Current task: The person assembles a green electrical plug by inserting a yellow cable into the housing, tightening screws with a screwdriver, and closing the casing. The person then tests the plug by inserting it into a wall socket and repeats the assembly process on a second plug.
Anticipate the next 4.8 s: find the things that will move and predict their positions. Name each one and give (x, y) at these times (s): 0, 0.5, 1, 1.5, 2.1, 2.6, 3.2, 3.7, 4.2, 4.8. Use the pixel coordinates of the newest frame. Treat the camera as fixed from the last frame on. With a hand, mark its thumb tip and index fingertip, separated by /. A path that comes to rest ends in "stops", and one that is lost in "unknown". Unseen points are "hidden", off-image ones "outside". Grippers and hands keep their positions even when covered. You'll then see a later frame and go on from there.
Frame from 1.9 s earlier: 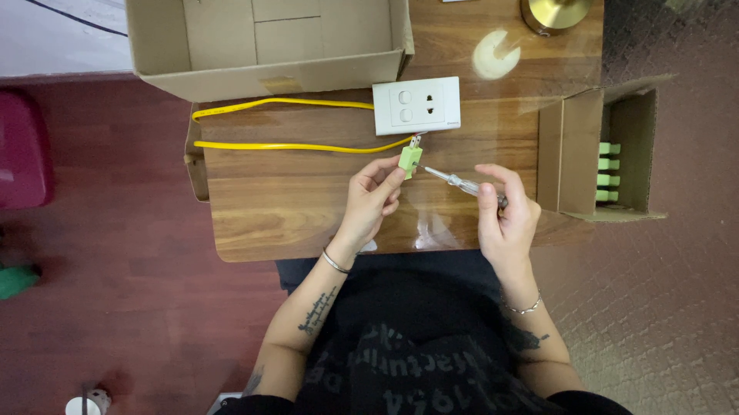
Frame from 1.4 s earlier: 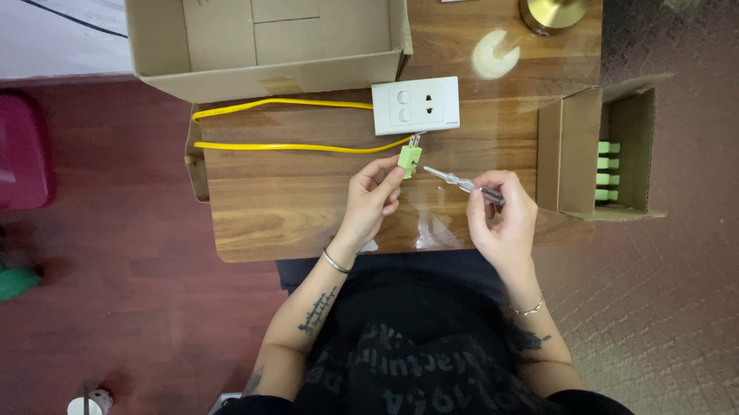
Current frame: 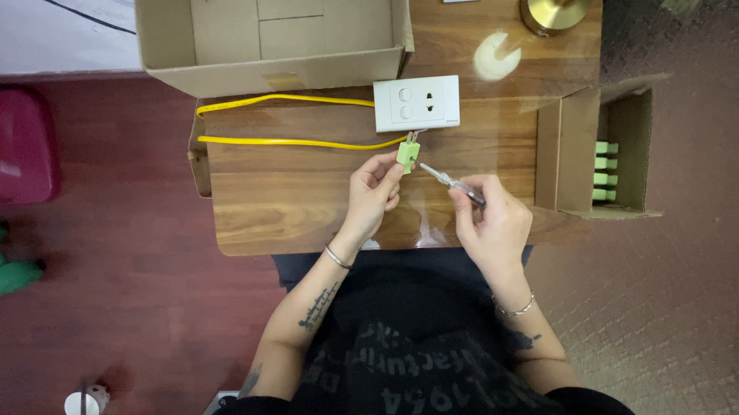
green plug: (408, 156) (408, 156) (410, 158) (409, 158) (411, 155) (413, 155) (413, 159) (429, 169) (570, 147) hidden
clear-handled screwdriver: (449, 181) (449, 182) (447, 185) (447, 183) (472, 180) (485, 145) (478, 137) stops
left hand: (399, 166)/(405, 154) (399, 166)/(406, 152) (400, 167)/(407, 154) (399, 167)/(406, 153) (401, 165)/(409, 151) (404, 168)/(410, 151) (411, 174)/(410, 149) (429, 184)/(432, 166) (561, 163)/(564, 143) (593, 137)/(601, 124)
right hand: (454, 187)/(465, 185) (455, 191)/(467, 186) (450, 186)/(463, 190) (449, 183)/(464, 193) (482, 182)/(492, 184) (484, 154)/(500, 160) (485, 150)/(492, 141) (497, 131)/(501, 128) (508, 135)/(510, 123) (494, 131)/(498, 129)

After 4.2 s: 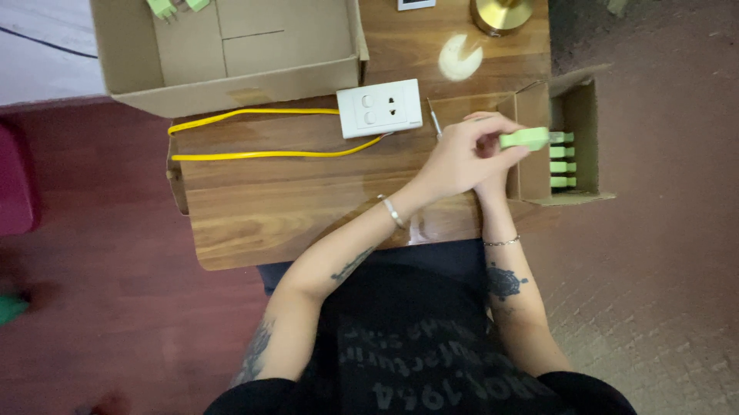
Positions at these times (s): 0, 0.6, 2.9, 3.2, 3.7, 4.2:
green plug: (527, 139) hidden (550, 124) stops
clear-handled screwdriver: (436, 124) (436, 124) (436, 124) (436, 124) (432, 140) (444, 145)
green plug: (197, 3) (197, 3) outside (351, 120) (379, 163) (375, 166)
left hand: (519, 155)/(521, 136) (552, 128)/(558, 115) (226, 3)/outside (348, 136)/(348, 102) (383, 178)/(377, 150) (368, 184)/(390, 158)
right hand: (473, 132)/(473, 120) (460, 129)/(463, 127) (457, 130)/(457, 128) (454, 132)/(454, 129) (435, 149)/(448, 146) (451, 153)/(464, 156)

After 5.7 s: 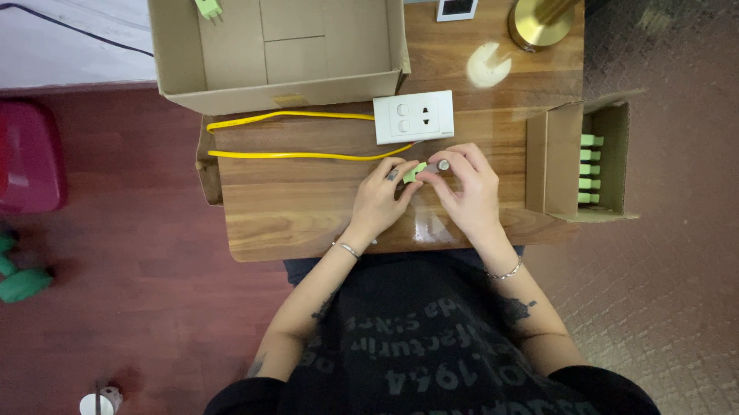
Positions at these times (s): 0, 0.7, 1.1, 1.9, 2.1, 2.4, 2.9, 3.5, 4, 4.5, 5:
clear-handled screwdriver: (436, 167) (432, 179) (438, 168) (434, 179) (433, 170) (436, 177) (428, 173) (434, 180) (431, 165) (430, 170) (489, 154)
right hand: (424, 173)/(434, 159) (441, 179)/(423, 151) (429, 173)/(433, 159) (422, 188)/(432, 175) (433, 175)/(421, 172) (418, 188)/(426, 172) (426, 180)/(416, 173) (417, 189)/(430, 174) (432, 172)/(416, 160) (427, 176)/(427, 165) (485, 157)/(498, 152)

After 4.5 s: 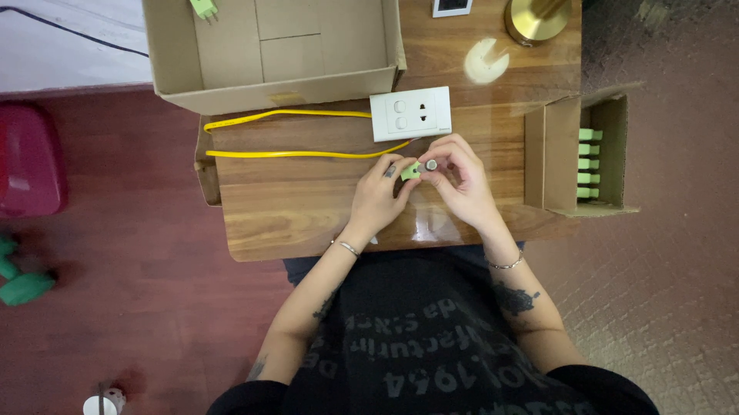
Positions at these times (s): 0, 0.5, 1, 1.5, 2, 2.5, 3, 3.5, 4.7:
clear-handled screwdriver: (427, 166) (486, 149) (475, 131) stops
green plug cover: hidden hidden hidden hidden hidden hidden (426, 168) (421, 166) (439, 156)
left hand: (418, 180)/(413, 160) (419, 180)/(415, 160) (417, 181)/(415, 159) (416, 182)/(414, 158) (412, 197)/(412, 172) (412, 197)/(408, 175) stops
right hand: (425, 173)/(425, 161) (482, 153)/(495, 147) (472, 150)/(478, 145) (442, 165)/(437, 158) (435, 171)/(432, 163) (421, 196)/(420, 175) (433, 179)/(432, 157) (434, 171)/(429, 160) (435, 178)/(437, 173)

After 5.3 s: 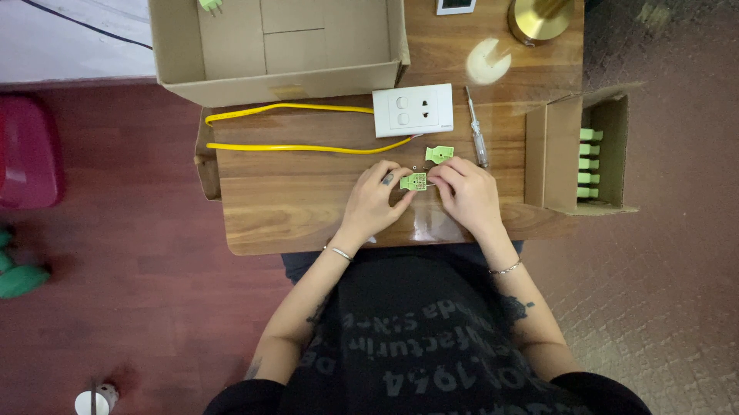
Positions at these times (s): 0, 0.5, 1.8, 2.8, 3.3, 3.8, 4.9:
yellow cable: (297, 148) (297, 148) (297, 148) (293, 159) (289, 167) stops
left hand: (413, 191)/(407, 173) (413, 192)/(408, 174) (414, 192)/(409, 174) (383, 168)/(386, 159) (392, 189)/(390, 182) stops
right hand: (431, 177)/(433, 176) (443, 170)/(445, 169) (441, 179)/(444, 177) (421, 194)/(424, 173) (421, 193)/(423, 171) (421, 191)/(424, 171) (432, 187)/(428, 183)

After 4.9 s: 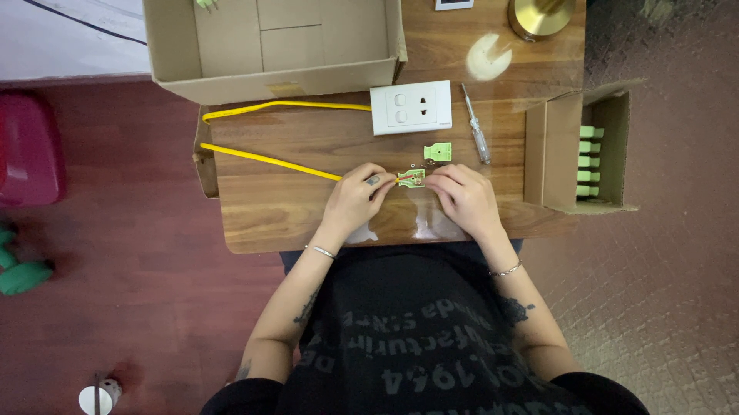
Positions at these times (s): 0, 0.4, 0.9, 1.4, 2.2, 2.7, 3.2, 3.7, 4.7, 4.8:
green plug cover: (438, 151) (438, 151) (438, 151) (438, 151) (438, 151) (432, 151) (437, 146) (437, 150) (413, 179) (413, 179)
right hand: (431, 185)/(427, 180) (437, 187)/(425, 182) (443, 168)/(445, 166) (441, 169)/(443, 168) (436, 171)/(435, 164) (440, 159)/(436, 146) (445, 154)/(445, 133) (437, 163)/(441, 141) (416, 190)/(415, 170) (416, 190)/(416, 171)

